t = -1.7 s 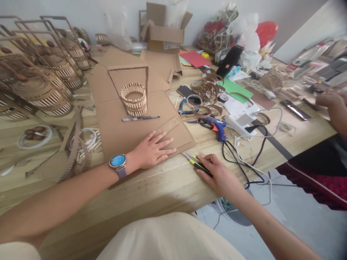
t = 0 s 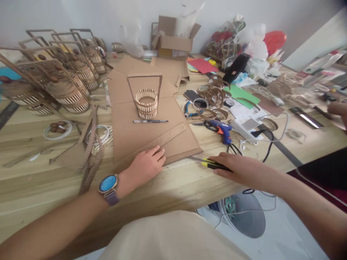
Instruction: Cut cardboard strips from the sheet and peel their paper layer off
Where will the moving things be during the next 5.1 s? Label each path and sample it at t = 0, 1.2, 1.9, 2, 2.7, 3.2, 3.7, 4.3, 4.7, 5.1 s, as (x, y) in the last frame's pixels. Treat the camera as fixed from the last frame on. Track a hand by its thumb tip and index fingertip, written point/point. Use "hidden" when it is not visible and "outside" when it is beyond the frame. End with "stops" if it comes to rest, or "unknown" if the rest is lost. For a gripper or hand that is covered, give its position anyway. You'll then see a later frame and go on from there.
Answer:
black and yellow utility knife: (214, 165) (172, 160) (171, 154) (173, 155) (190, 148) (220, 130) (201, 162) (183, 168) (182, 170) (181, 172)
large cardboard sheet: (153, 130) (153, 130) (153, 130) (153, 130) (149, 130) (151, 125) (153, 122) (152, 126) (152, 128) (152, 129)
right hand: (214, 168)/(208, 162) (177, 161)/(169, 156) (177, 158)/(166, 154) (178, 158)/(168, 155) (188, 156)/(183, 144) (214, 139)/(212, 132) (196, 165)/(192, 151) (176, 169)/(183, 168) (176, 171)/(182, 171) (174, 173)/(181, 173)

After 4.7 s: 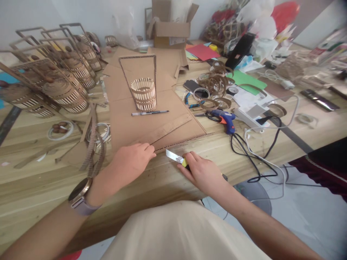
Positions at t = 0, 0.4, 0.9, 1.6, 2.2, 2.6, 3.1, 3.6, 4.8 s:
black and yellow utility knife: (184, 162) (183, 165) (182, 167) (179, 167) (178, 167) (177, 165) (176, 163) (176, 161) (181, 160)
left hand: (152, 154)/(146, 158) (152, 156)/(146, 160) (151, 158)/(145, 162) (151, 159)/(145, 163) (150, 159)/(145, 162) (151, 158)/(146, 162) (150, 159)/(146, 163) (150, 159)/(146, 164) (157, 158)/(155, 162)
right hand: (178, 163)/(185, 163) (176, 166)/(183, 165) (175, 167)/(183, 166) (174, 168)/(179, 166) (173, 167)/(180, 166) (172, 165)/(179, 165) (170, 164)/(179, 164) (170, 162)/(178, 162) (176, 161)/(183, 161)

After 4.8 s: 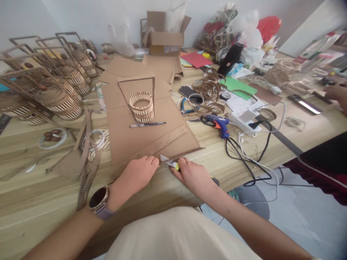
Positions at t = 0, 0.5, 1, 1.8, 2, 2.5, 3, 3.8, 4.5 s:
black and yellow utility knife: (177, 166) (183, 166) (189, 165) (204, 161) (206, 161) (176, 178) (163, 180) (163, 180) (160, 181)
left hand: (153, 165)/(151, 169) (154, 165)/(151, 169) (154, 167)/(151, 170) (151, 171)/(148, 172) (138, 181)/(136, 180) (130, 174)/(132, 176) (130, 174)/(131, 177) stops
right hand: (172, 168)/(180, 167) (178, 166)/(185, 167) (187, 165)/(194, 165) (198, 161)/(205, 163) (199, 161)/(206, 164) (172, 180)/(177, 177) (159, 182)/(165, 179) (159, 182)/(165, 180) (156, 183)/(162, 181)

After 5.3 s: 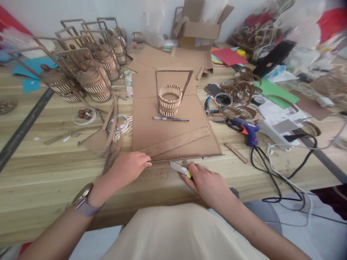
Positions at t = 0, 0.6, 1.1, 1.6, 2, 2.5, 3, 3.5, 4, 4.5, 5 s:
black and yellow utility knife: (189, 173) (221, 184) (152, 167) (148, 173) (146, 174) (153, 165) (160, 157) (165, 150) (163, 145) (162, 145) hidden
long narrow cardboard strip: hidden (172, 171) (148, 177) hidden hidden hidden hidden (162, 175) (168, 172) (155, 193) (151, 198)
left hand: (149, 163)/(147, 166) (146, 181)/(148, 173) (141, 193)/(146, 184) (140, 195)/(145, 185) (140, 195)/(145, 184) (138, 193)/(143, 183) (137, 194)/(143, 183) (140, 186)/(143, 176) (136, 181)/(143, 174) (133, 188)/(141, 181) (133, 193)/(135, 190)
right hand: (186, 172)/(193, 173) (211, 188)/(211, 180) (151, 172)/(156, 170) (157, 171)/(156, 176) (157, 170)/(153, 176) (157, 171)/(152, 177) (167, 168)/(160, 174) (168, 164)/(168, 155) (166, 161)/(165, 150) (167, 161)/(165, 149) (170, 161)/(165, 149)

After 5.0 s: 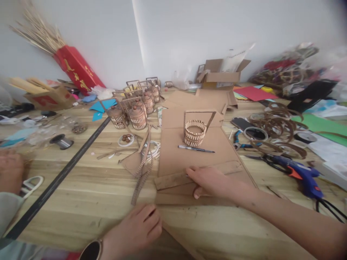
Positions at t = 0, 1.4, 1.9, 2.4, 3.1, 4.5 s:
long narrow cardboard strip: (176, 238) (195, 186) (193, 186) (226, 184) (205, 164) (178, 158)
right hand: (197, 196)/(192, 180) (196, 192)/(199, 188) (193, 196)/(195, 186) (228, 171)/(215, 173) (206, 179)/(201, 177) (201, 203)/(197, 200)

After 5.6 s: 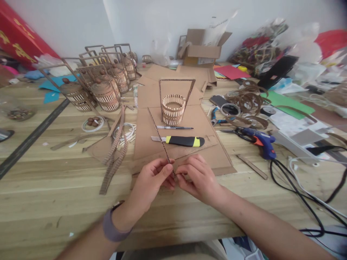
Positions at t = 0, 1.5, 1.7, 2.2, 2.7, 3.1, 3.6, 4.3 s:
long narrow cardboard strip: (161, 141) (165, 144) (165, 146) (163, 141) (165, 144) (160, 149) (161, 145) (165, 143)
left hand: (176, 164)/(175, 166) (166, 179)/(164, 184) (166, 180)/(164, 184) (168, 174)/(166, 183) (173, 176)/(170, 186) (173, 178)/(170, 189) (171, 177)/(170, 184) (172, 175)/(169, 183)
right hand: (178, 172)/(179, 179) (173, 176)/(170, 179) (174, 175)/(169, 178) (175, 173)/(171, 171) (179, 171)/(177, 173) (180, 172)/(179, 176) (176, 174)/(172, 170) (178, 170)/(175, 170)

